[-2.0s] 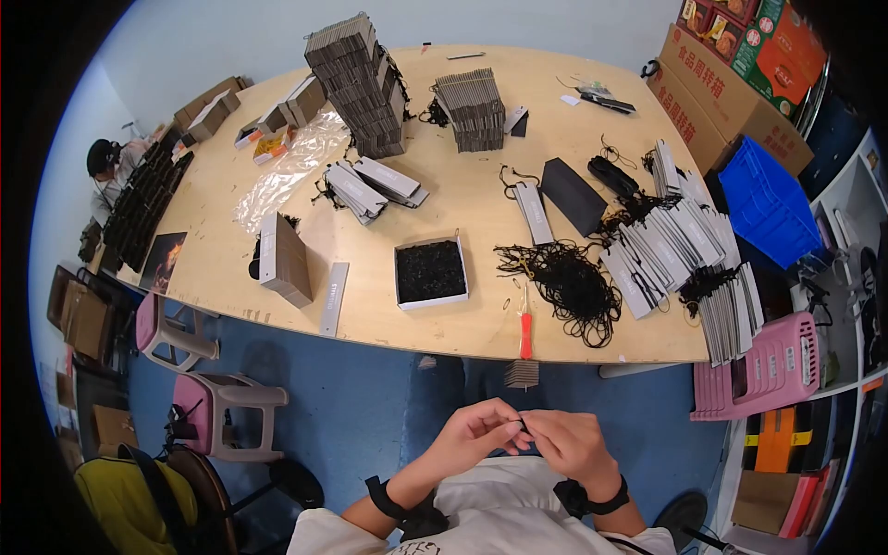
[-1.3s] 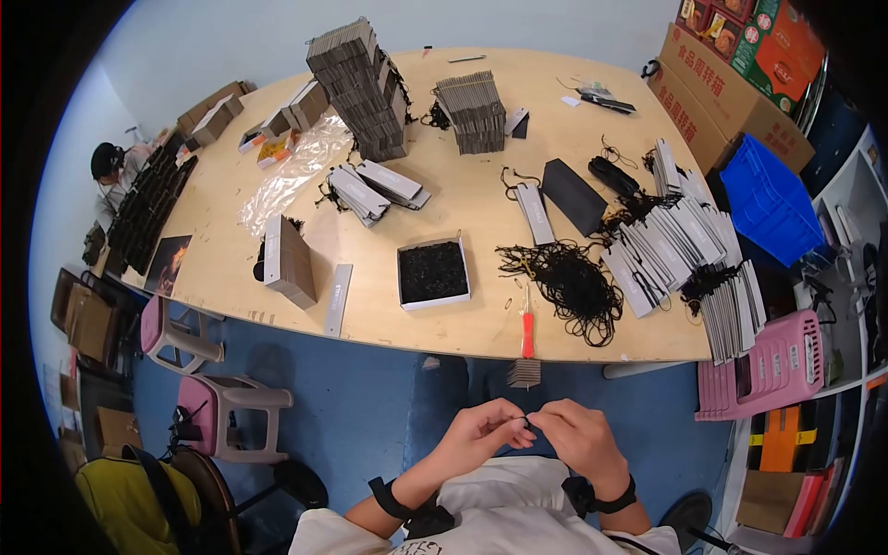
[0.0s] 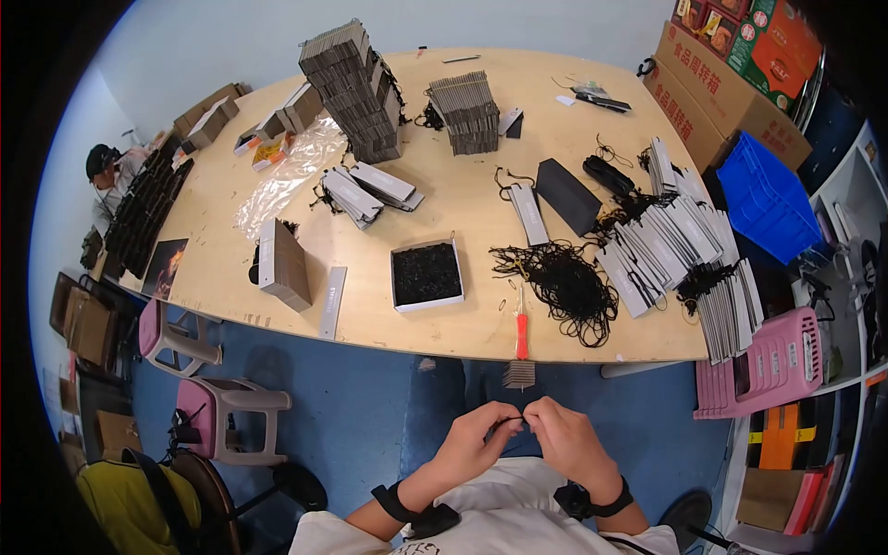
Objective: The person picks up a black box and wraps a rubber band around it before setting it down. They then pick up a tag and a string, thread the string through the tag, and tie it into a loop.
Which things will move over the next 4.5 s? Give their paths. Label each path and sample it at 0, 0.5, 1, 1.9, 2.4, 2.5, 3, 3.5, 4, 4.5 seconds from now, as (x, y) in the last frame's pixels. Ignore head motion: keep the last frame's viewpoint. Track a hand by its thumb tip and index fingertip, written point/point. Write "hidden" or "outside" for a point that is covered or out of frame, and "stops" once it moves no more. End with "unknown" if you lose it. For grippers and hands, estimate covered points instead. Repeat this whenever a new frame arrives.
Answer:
left hand: (513, 424)/(514, 418) (512, 421)/(514, 412) (511, 426)/(518, 424) (514, 424)/(519, 429) (515, 423)/(518, 428) (516, 424)/(519, 430) stops

